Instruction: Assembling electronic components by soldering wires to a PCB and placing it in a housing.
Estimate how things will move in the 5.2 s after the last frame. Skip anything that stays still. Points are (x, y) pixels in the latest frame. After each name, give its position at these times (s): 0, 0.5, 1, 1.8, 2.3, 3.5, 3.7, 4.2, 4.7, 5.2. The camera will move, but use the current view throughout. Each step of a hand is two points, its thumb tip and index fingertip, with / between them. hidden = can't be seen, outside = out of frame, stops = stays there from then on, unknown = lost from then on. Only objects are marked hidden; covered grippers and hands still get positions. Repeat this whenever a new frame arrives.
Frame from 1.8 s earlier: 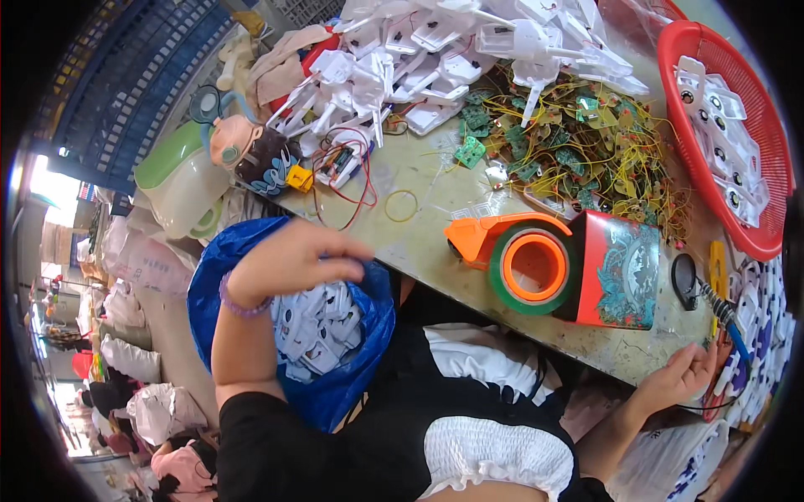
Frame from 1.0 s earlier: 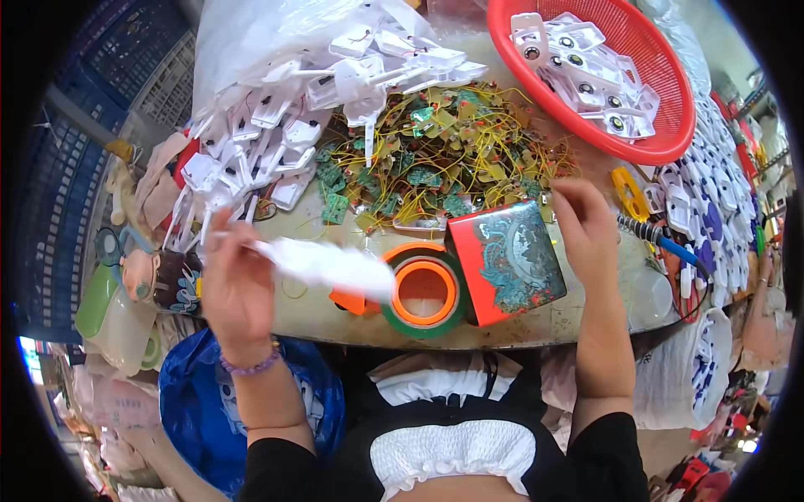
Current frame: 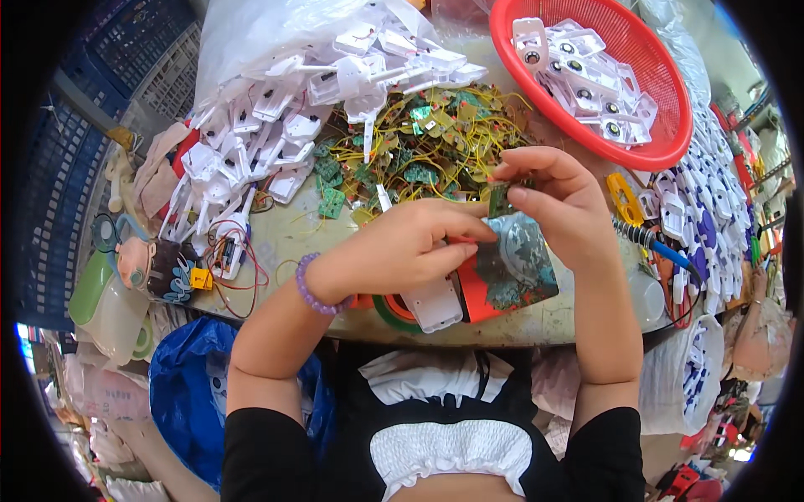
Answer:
white plastic housing back half: (431, 305) (430, 283) (406, 257) stops
green circuit board with yellow wires: (499, 201) (490, 258) (527, 192) (508, 232) (507, 239) (493, 262) (491, 264) (495, 253) (487, 250) (502, 260)
left hand: (467, 254)/(487, 243) (413, 253)/(411, 239) (445, 290)/(447, 280) (480, 253)/(467, 221) (475, 272)/(487, 221) (447, 295)/(453, 281) (431, 284)/(439, 265) (447, 283)/(448, 259) (459, 285)/(465, 270) (462, 288)/(464, 281)
right hand: (516, 197)/(505, 155) (504, 262)/(502, 243) (534, 206)/(544, 189) (514, 243)/(534, 214) (516, 250)/(534, 218) (504, 270)/(511, 254) (502, 272)/(508, 254) (487, 283)/(488, 264) (472, 296)/(480, 278) (497, 288)/(505, 275)

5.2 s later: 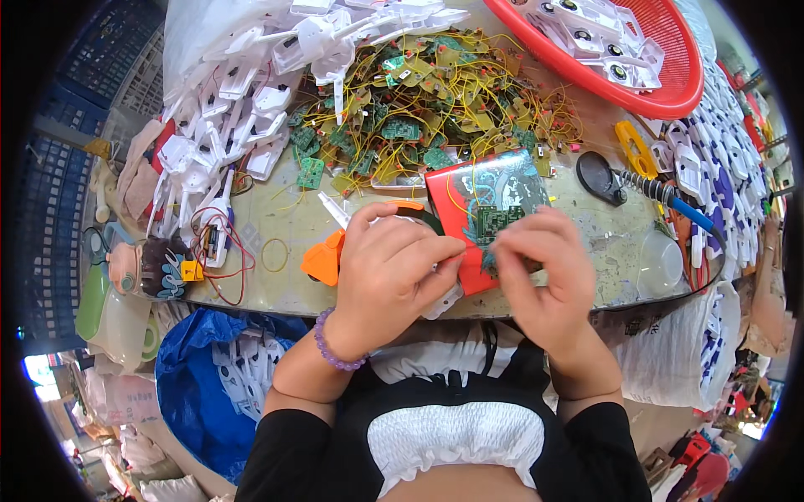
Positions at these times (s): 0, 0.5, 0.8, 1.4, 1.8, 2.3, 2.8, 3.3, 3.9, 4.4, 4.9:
green circuit board with yellow wires: (496, 222) (486, 224) (482, 230) (463, 236) stops
blue-handled soldering iron: (670, 200) (670, 200) (670, 200) (677, 199) (701, 305) (566, 342) (566, 340) (563, 338) (560, 335) (581, 329) (497, 177)
left hand: (453, 256)/(454, 248) (460, 272)/(467, 254) (451, 276)/(461, 261) (444, 284)/(451, 265) (445, 284)/(448, 267) (442, 289)/(449, 268) (442, 288)/(452, 268) stops
right hand: (493, 255)/(501, 239) (497, 236)/(493, 209) (661, 229)/(668, 226) (701, 200)/(695, 198) (742, 367)/(744, 349) (614, 445)/(626, 388) (617, 439)/(628, 384) (612, 439)/(624, 381) (609, 436)/(621, 380) (630, 427)/(640, 376) (487, 248)/(483, 220)

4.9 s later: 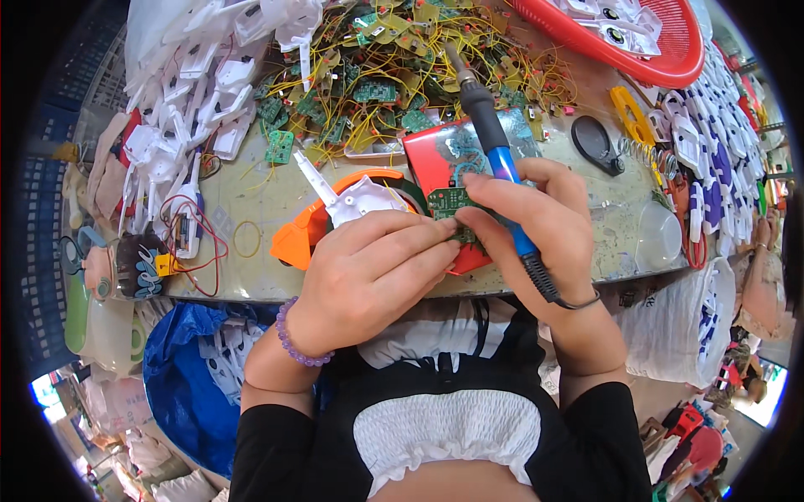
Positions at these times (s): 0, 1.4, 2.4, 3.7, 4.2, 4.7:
blue-handled soldering iron: (490, 136) (646, 191) (602, 281) (680, 169) stops
left hand: (429, 268)/(446, 248) (441, 246)/(451, 235) (437, 248)/(449, 235) (444, 250)/(459, 218) (420, 241)/(467, 188) (422, 243)/(460, 165)
right hand: (478, 218)/(473, 187) (676, 284)/(679, 218) (672, 339)/(650, 295) (689, 164)/(690, 161) (642, 241)/(673, 222) (490, 212)/(493, 163)

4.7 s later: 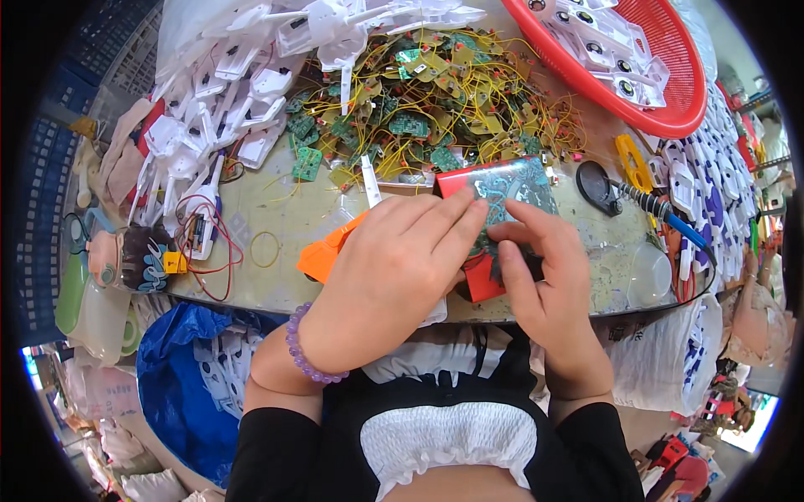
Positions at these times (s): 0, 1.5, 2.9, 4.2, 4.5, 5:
left hand: (441, 272)/(483, 207) (425, 236)/(444, 203) (404, 217)/(403, 201) (413, 212)/(413, 196) (416, 216)/(416, 203) (395, 205)/(395, 196)
right hand: (503, 248)/(510, 207) (451, 237)/(460, 222) (538, 77)/(541, 69) (615, 53)/(613, 52) outside outside

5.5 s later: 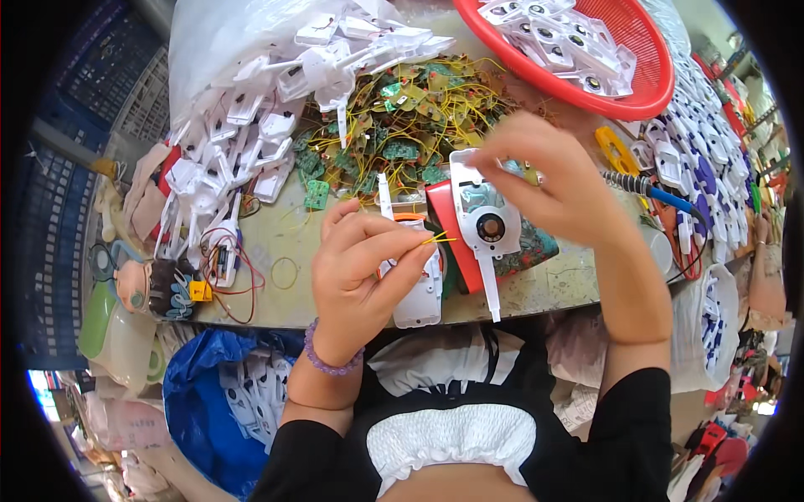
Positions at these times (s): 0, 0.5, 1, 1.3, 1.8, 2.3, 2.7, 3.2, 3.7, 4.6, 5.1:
blue-handled soldering iron: (653, 192) (653, 192) (694, 204) (674, 301) (591, 313) (580, 307) (578, 305) (587, 303) (581, 299) (579, 296) (599, 300)
left hand: (424, 250)/(424, 238) (450, 274)/(464, 261) (456, 256)/(458, 250) (465, 247)/(467, 244) (467, 245)/(469, 243) (469, 246)/(469, 241) (469, 248)/(474, 244) (471, 242)/(477, 239) stops
right hand: (485, 176)/(472, 166) (533, 255)/(544, 243) (717, 200)/(712, 198) (715, 328)/(712, 315) (633, 380)/(628, 339) (624, 373)/(619, 335) (623, 370)/(618, 334) (628, 376)/(627, 334) (620, 370)/(621, 330) (621, 366)/(616, 329) (626, 363)/(629, 331)

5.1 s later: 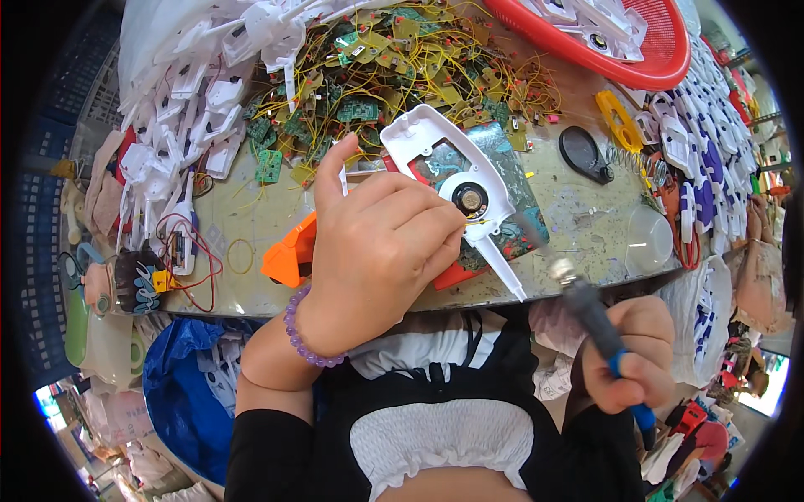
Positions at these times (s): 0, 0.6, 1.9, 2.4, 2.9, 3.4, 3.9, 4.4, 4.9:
white plastic housing back half: (343, 182) (343, 182) (343, 182) (343, 182) (343, 182) (343, 182) (343, 182) (406, 280) (387, 304)
blue-handled soldering iron: (597, 324) (547, 253) (603, 310) (599, 304) (608, 306) (636, 289) (633, 287) (624, 291) (680, 180)
white housing front half with speaker: (452, 182) (464, 184) (469, 182) (469, 180) (470, 180) (470, 180) (364, 247) (365, 259) (317, 302)
left hand: (445, 225)/(451, 222) (427, 236)/(441, 223) (458, 230)/(459, 233) (458, 230)/(459, 230) (458, 231)/(459, 233) (446, 252)/(481, 238) (238, 220)/(246, 161) (378, 168)/(365, 142) (337, 211)/(339, 177)
right hand: (616, 394)/(625, 354) (520, 339)/(558, 298) (641, 376)/(636, 331) (643, 372)/(633, 324) (643, 379)/(642, 330) (671, 342)/(663, 312) (666, 336)/(660, 311) (652, 336)/(648, 315) (705, 181)/(696, 182)

